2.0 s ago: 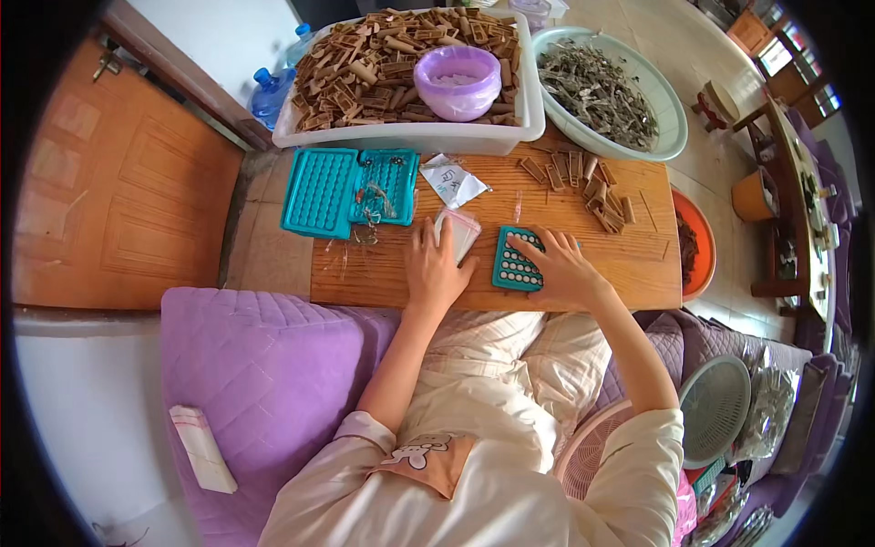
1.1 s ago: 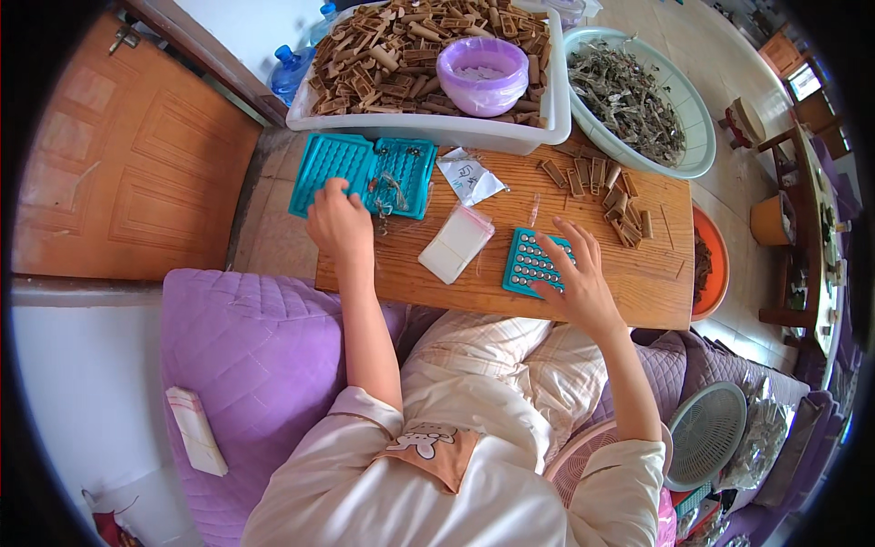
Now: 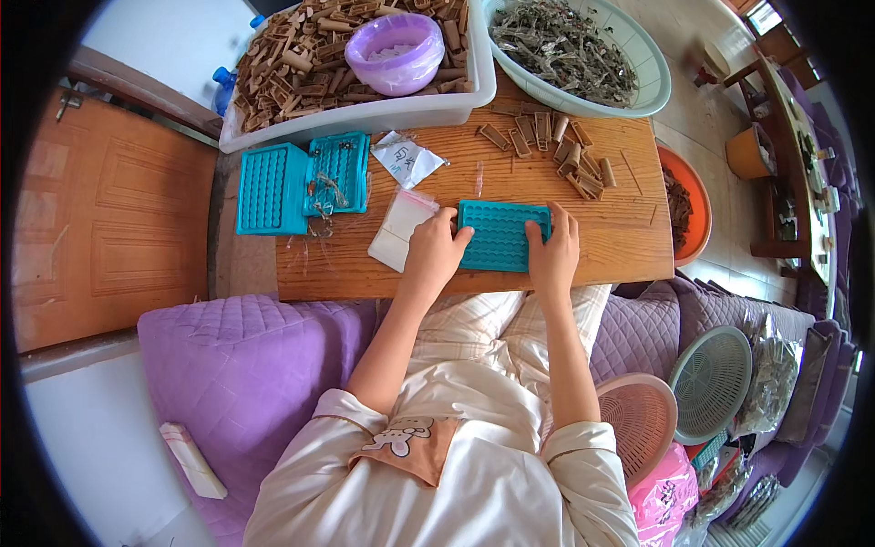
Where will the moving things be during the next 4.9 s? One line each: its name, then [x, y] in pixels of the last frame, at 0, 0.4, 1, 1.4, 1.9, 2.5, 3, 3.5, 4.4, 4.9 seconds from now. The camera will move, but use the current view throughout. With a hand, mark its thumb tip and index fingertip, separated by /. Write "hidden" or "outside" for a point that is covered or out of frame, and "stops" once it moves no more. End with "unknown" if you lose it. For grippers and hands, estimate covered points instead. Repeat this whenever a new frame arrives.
teal battery tray: hidden hidden hidden [521, 243] [500, 240] [503, 249] [505, 248] [497, 266] [262, 185] [270, 183]
teal battery tray: [503, 237] [503, 235] [505, 236] [521, 257] [502, 274] hidden hidden hidden [493, 267] [493, 267]
left hand: [471, 232]/[456, 218] [479, 236]/[447, 205] [485, 238]/[468, 217] [489, 267]/[481, 239] [456, 260]/[474, 251] [485, 279]/[515, 222] [487, 280]/[516, 222] [479, 292]/[510, 235] [278, 199]/[239, 182] [296, 199]/[256, 169]
right hand: [535, 225]/[553, 207] [533, 244]/[561, 221] [533, 248]/[557, 219] [545, 269]/[547, 242] [550, 265]/[529, 235] [644, 248]/[643, 233] [660, 239]/[658, 248] [656, 275]/[648, 285] [660, 279]/[650, 288] [662, 283]/[651, 288]

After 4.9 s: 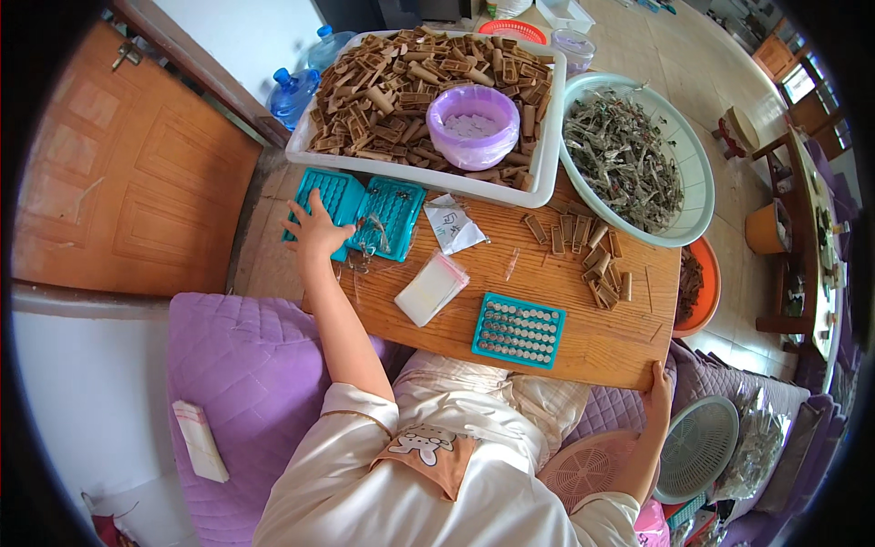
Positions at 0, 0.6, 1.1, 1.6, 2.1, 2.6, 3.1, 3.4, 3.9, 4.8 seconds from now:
purple plastic bowl: [473, 126] [548, 160] [632, 354] [626, 316] stops
brown cork-shaped half shell: hidden hidden hidden hidden hidden hidden [547, 216] [531, 300] [517, 312] [519, 330]
silver LED wire bundle: hidden hidden hidden hidden [701, 167] [665, 225] [584, 294] [552, 317] [526, 332] [521, 349]
left hand: [348, 230]/[314, 192] [535, 222]/[538, 216] [602, 381]/[611, 376] [599, 348]/[611, 339] [465, 131]/[448, 123] [487, 117]/[493, 110] [542, 212]/[553, 195] [523, 305]/[540, 288] [505, 309]/[529, 298] [517, 333]/[527, 311]
right hand: [661, 360]/[650, 363] [656, 363]/[646, 365] [672, 352]/[671, 354] [636, 198]/[649, 207] [706, 149]/[703, 159] [673, 231]/[680, 230] [583, 298]/[599, 298] [548, 328]/[559, 312] [525, 344]/[539, 336] [528, 355]/[538, 331]

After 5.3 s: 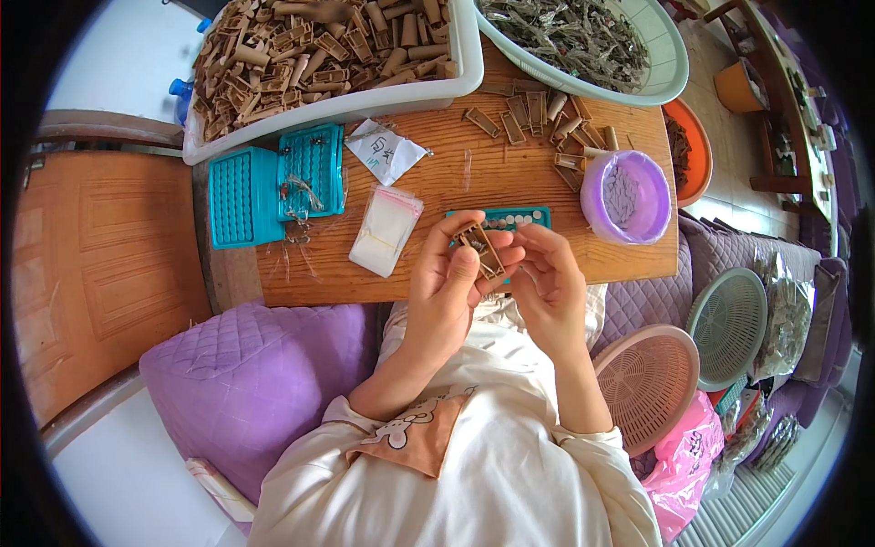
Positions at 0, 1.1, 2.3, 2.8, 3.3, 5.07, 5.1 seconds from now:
brown cork-shaped half shell: [480, 250] [479, 261] [490, 267] [501, 280] [499, 286] [516, 298] [514, 295]
left hand: [467, 246]/[477, 215] [480, 254]/[487, 231] [489, 253]/[505, 244] [502, 269]/[517, 261] [503, 272]/[518, 265] [516, 305]/[526, 284] [514, 307]/[525, 286]
right hand: [509, 275]/[518, 230] [543, 218]/[544, 207] [550, 255]/[556, 232] [546, 244]/[549, 235] [527, 278]/[524, 268] [524, 299]/[530, 270] [524, 296]/[527, 263]

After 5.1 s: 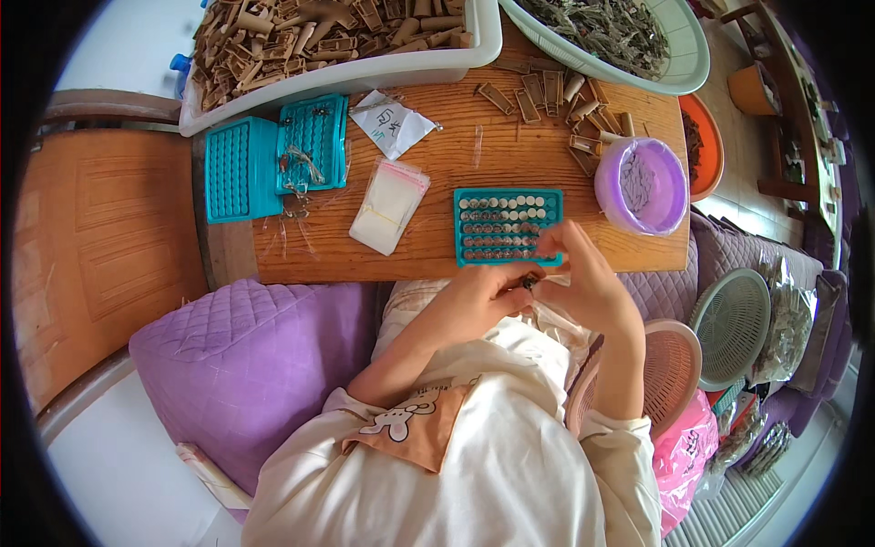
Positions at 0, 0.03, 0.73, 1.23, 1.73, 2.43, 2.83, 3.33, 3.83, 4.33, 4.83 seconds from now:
brown cork-shaped half shell: [526, 283] [524, 281] [435, 221] [442, 214] [457, 211] [504, 233] [511, 253] [464, 234] [526, 266] [541, 269] [535, 262]
brown cork-shaped half shell: [496, 98] [496, 98] [496, 98] [498, 101] [482, 224] [514, 241] [521, 256] [485, 233] [548, 263] [560, 268] [555, 266]
silver LED wire bundle: hidden hidden hidden hidden hidden [480, 200] hidden hidden hidden hidden [543, 318]
small clear plastic tab: hidden hidden hidden hidden hidden hidden hidden hidden hidden [648, 170] [659, 193]
left hand: [526, 291]/[536, 270] [524, 293]/[535, 272] [426, 210]/[436, 188] [427, 207]/[434, 178] [457, 223]/[457, 185] [520, 258]/[511, 207] [528, 275]/[532, 246] [447, 219]/[484, 215] [517, 250]/[547, 261] [522, 249]/[547, 237] [511, 240]/[545, 233]
right hand: [535, 285]/[542, 255] [534, 282]/[540, 247] [514, 116]/[528, 116] [511, 110]/[511, 105] [493, 243]/[501, 205] [507, 255]/[523, 233] [487, 281]/[492, 277] [639, 179]/[641, 168] [635, 176]/[634, 169] [659, 179]/[652, 172] [674, 182]/[668, 186]

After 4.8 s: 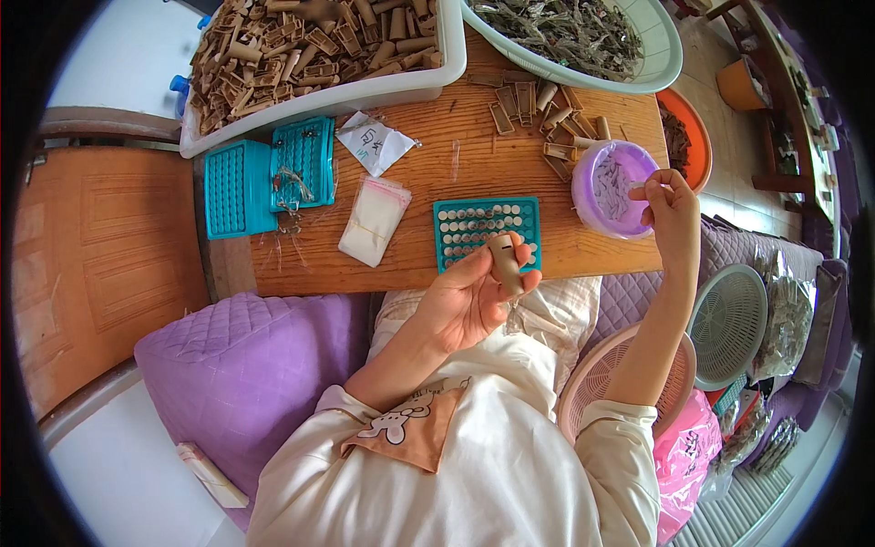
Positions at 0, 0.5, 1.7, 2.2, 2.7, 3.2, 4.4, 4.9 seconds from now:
brown cork-shaped half shell: [505, 265] [511, 267] [495, 264] [493, 281] [497, 289] [505, 293] [457, 158] [457, 158]
brown cork-shaped half shell: [507, 265] [513, 267] [499, 264] [497, 280] [501, 289] [508, 294] [459, 158] [459, 158]
brown cork-shaped half shell: hidden hidden hidden hidden hidden hidden [560, 217] [527, 224]
silver LED wire bundle: [515, 319] [514, 324] [493, 322] hidden hidden hidden hidden hidden
left hand: [480, 245]/[514, 237] [489, 244]/[524, 245] [481, 249]/[497, 217] [507, 307]/[502, 242] [515, 314]/[514, 249] [509, 314]/[528, 259] [453, 165]/[436, 119] [424, 180]/[422, 171]
right hand: [648, 179]/[643, 183] [652, 185]/[651, 185] [516, 288]/[514, 256] [510, 314]/[508, 252] [508, 312]/[489, 247] [520, 318]/[495, 260] [571, 232]/[547, 204] [527, 246]/[533, 210]

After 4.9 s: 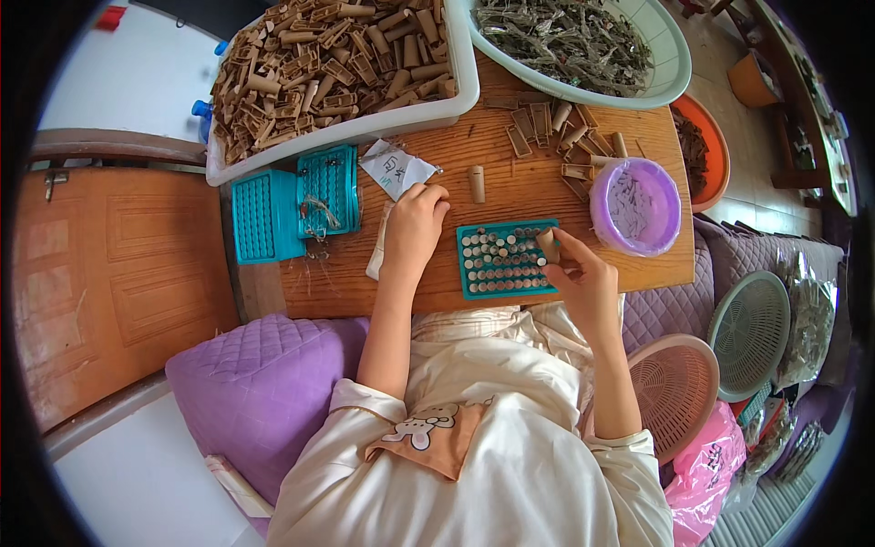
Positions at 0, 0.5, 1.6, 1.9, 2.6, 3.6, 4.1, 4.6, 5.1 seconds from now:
brown cork-shaped half shell: [548, 246] [572, 245] [538, 260] [593, 238] [519, 236] [536, 279] [486, 259] [485, 277] [497, 273]
silver LED wire bundle: [561, 284] [554, 285] [523, 267] [472, 243] [305, 182] stops
silver LED wire bundle: hidden hidden hidden hidden hidden outside [586, 266] [511, 283] [507, 283]
left hand: [447, 205]/[445, 196] [520, 253]/[525, 229] [525, 268]/[523, 259] [459, 241]/[456, 238] [519, 238]/[534, 217] [536, 287]/[547, 267] [481, 276]/[500, 231] [504, 315]/[490, 248] [513, 315]/[514, 257]
right hand: [549, 268]/[554, 232] [577, 257]/[565, 231] [531, 289]/[533, 263] [580, 262]/[585, 239] [537, 253]/[541, 241] outside [592, 198]/[578, 169] [515, 292]/[529, 283] [513, 302]/[514, 294]

